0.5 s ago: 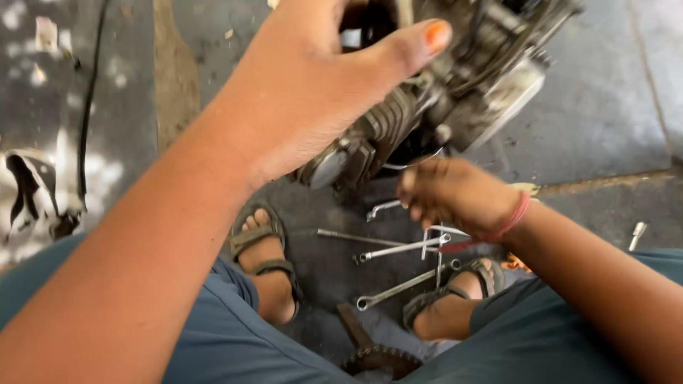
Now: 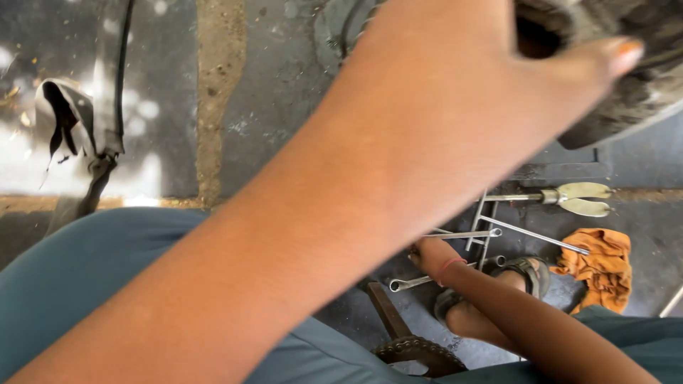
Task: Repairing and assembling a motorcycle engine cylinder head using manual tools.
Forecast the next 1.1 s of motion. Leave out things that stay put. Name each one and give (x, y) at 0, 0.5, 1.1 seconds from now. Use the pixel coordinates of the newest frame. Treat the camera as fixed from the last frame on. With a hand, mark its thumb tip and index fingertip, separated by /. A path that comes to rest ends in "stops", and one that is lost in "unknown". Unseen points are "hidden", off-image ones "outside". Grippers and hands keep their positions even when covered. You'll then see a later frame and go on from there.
small metal valve cover: (546, 30) (650, 159) outside
left hand: (649, 56)/(564, 12) (658, 197)/(573, 187) outside
right hand: (418, 255)/(415, 250) (415, 208)/(410, 202) outside

